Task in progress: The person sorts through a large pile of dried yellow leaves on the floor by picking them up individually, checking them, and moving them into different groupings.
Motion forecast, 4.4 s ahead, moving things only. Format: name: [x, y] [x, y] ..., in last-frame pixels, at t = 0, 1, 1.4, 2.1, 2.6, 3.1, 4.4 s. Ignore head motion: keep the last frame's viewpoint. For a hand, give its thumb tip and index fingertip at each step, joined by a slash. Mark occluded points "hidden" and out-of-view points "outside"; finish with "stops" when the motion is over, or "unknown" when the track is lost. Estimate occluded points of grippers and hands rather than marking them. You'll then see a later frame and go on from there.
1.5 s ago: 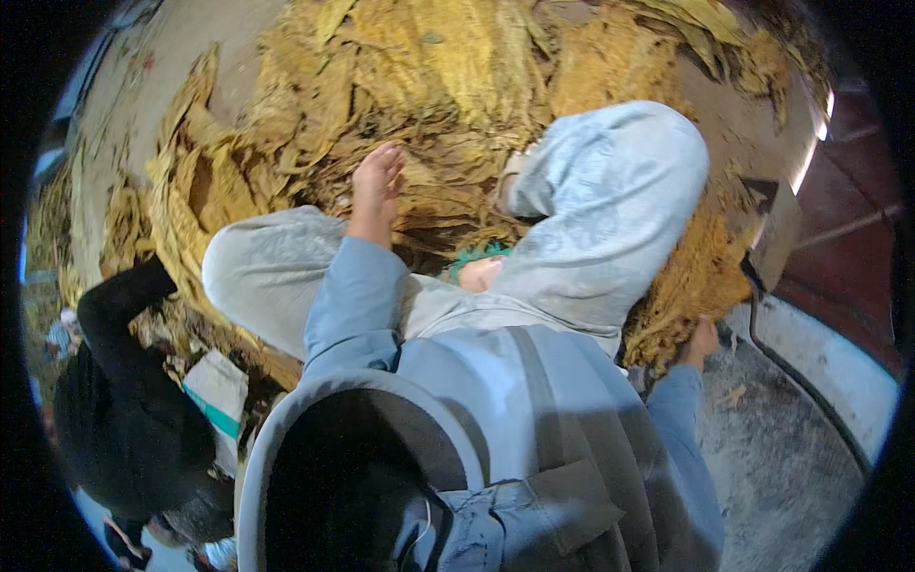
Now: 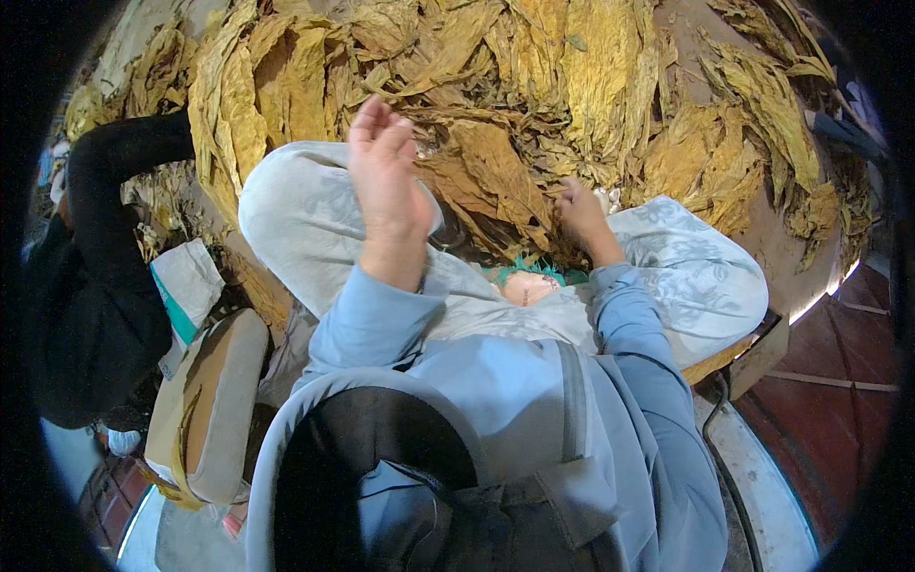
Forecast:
brown dried leaf: [489, 174] [488, 186] [772, 183] [679, 359] hidden hidden hidden
bunch of yellow dried leaves: [608, 71] [608, 71] [608, 71] [608, 71] [608, 71] [608, 71] [578, 55]
left hand: [406, 122]/[380, 97] [454, 116]/[436, 98] [477, 116]/[462, 95] [522, 129]/[517, 107] [529, 154]/[524, 135] [527, 149]/[519, 131] [517, 137]/[513, 125]
right hand: [559, 198]/[563, 181] [530, 202]/[541, 197] [789, 198]/[783, 193] [697, 392]/[703, 394] [628, 107]/[638, 91] [513, 74]/[548, 43] [575, 118]/[599, 97]

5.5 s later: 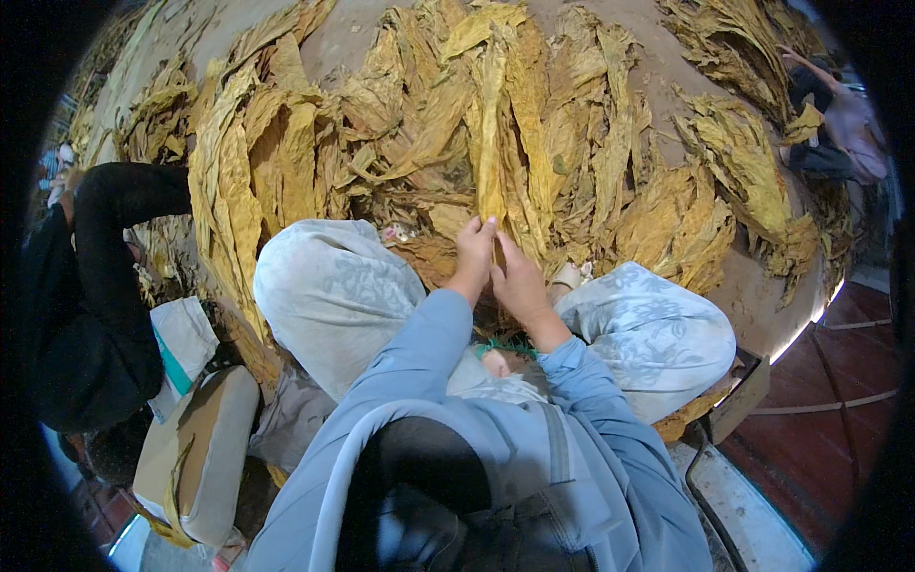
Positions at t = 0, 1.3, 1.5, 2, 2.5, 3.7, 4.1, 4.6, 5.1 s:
bunch of yellow dried leaves: [496, 150] [446, 162] [479, 172] [462, 160] [482, 166] [468, 172] [471, 165] [474, 166] [478, 162]
long narrow yellow leaf: hidden [573, 162] [573, 162] [564, 162] [567, 164] [575, 158] [593, 144] [581, 155] [580, 165]
left hand: [493, 217]/[496, 215] [439, 212]/[445, 206] [464, 215]/[475, 206] [455, 223]/[463, 224] [495, 232]/[502, 235] [489, 238]/[478, 227] [493, 232]/[479, 221] [492, 225]/[492, 223] [507, 233]/[496, 230]
right hand: [494, 266]/[501, 231] [582, 233]/[602, 224] [508, 227]/[520, 213] [575, 231]/[588, 208] [499, 274]/[496, 253] [562, 228]/[570, 220] [599, 218]/[608, 205] [592, 235]/[598, 221] [605, 241]/[609, 224]

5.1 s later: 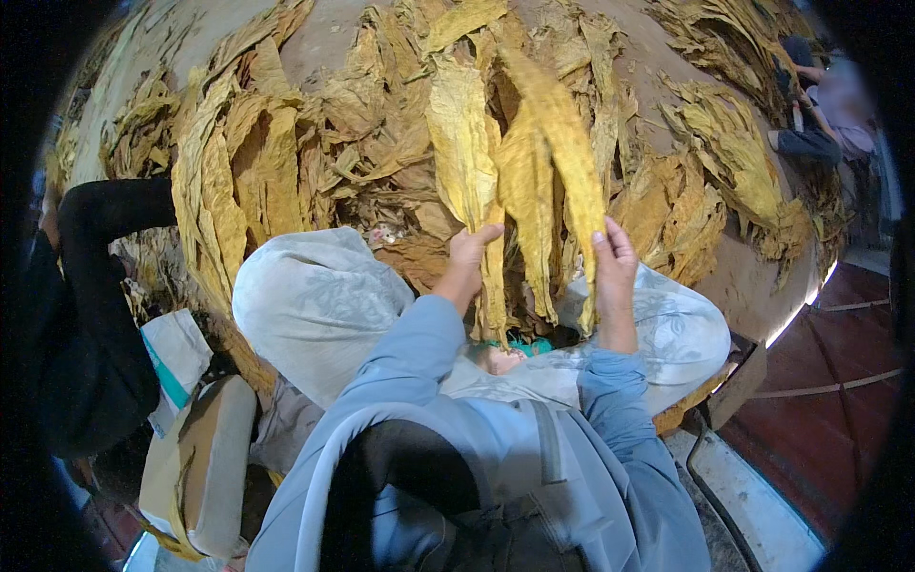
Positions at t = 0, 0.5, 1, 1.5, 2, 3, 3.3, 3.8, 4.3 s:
bunch of yellow dried leaves: [465, 157] [478, 158] [480, 156] [487, 156] [485, 151] [327, 139] [394, 177] [464, 156] [476, 159]
long narrow yellow leaf: [569, 157] [578, 160] [689, 187] [508, 164] hidden hidden hidden hidden hidden
golden dried leaf: hidden hidden hidden hidden hidden [514, 119] [521, 138] [530, 147] [502, 146]
left hand: [497, 229]/[486, 226] [523, 231]/[518, 216] [496, 235]/[500, 221] [498, 235]/[504, 220] [507, 233]/[507, 223] [363, 217]/[369, 185] [431, 234]/[430, 219] [490, 244]/[487, 224] [493, 254]/[490, 234]
right hand: [596, 233]/[601, 217] [578, 238]/[585, 223] [687, 230]/[682, 220] [517, 237]/[525, 223] [528, 216]/[539, 207] [562, 201]/[581, 167] [507, 231]/[526, 208] [518, 230]/[521, 213] [514, 245]/[508, 233]

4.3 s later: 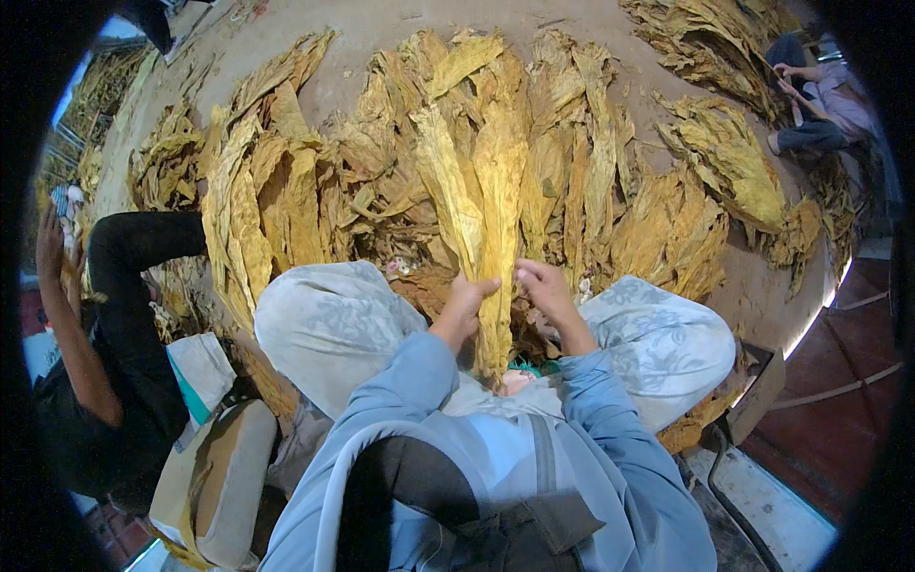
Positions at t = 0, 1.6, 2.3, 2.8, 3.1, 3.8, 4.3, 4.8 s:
bunch of yellow dried leaves: [479, 193] [612, 210] [654, 227] [659, 231] [584, 191] [571, 76] [218, 193] [241, 225]
small dried leaf tip: hidden [703, 95] [793, 106] [811, 133] [861, 199] hidden hidden hidden
left hand: [500, 280]/[497, 262] [526, 317]/[537, 292] [517, 319]/[538, 295] [513, 314]/[531, 287] [512, 289]/[521, 263] [513, 287]/[502, 198] [251, 278]/[227, 247] [273, 295]/[220, 285]
right hand: [519, 270]/[513, 260] [807, 186]/[803, 185] [786, 106]/[789, 118] [816, 133]/[801, 135] [869, 196]/[848, 182] [535, 240]/[535, 215] [424, 260]/[416, 226] [485, 265]/[479, 246]

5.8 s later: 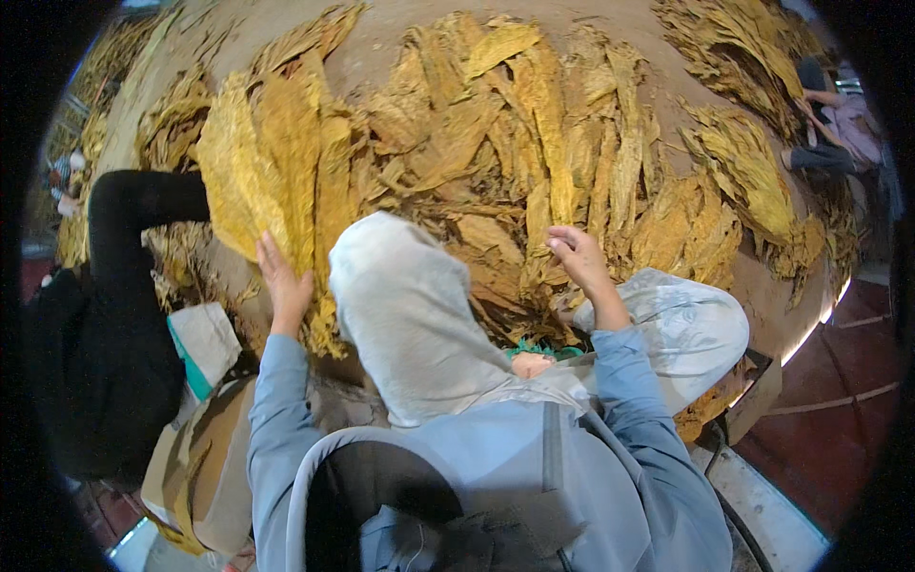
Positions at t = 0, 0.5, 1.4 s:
short yellow leaf strip: [560, 186] [577, 164] [366, 173]
left hand: [304, 269]/[264, 232] [291, 272]/[252, 248] [400, 217]/[399, 173]
right hand: [551, 241]/[549, 233] [565, 211]/[568, 203] [528, 324]/[523, 308]

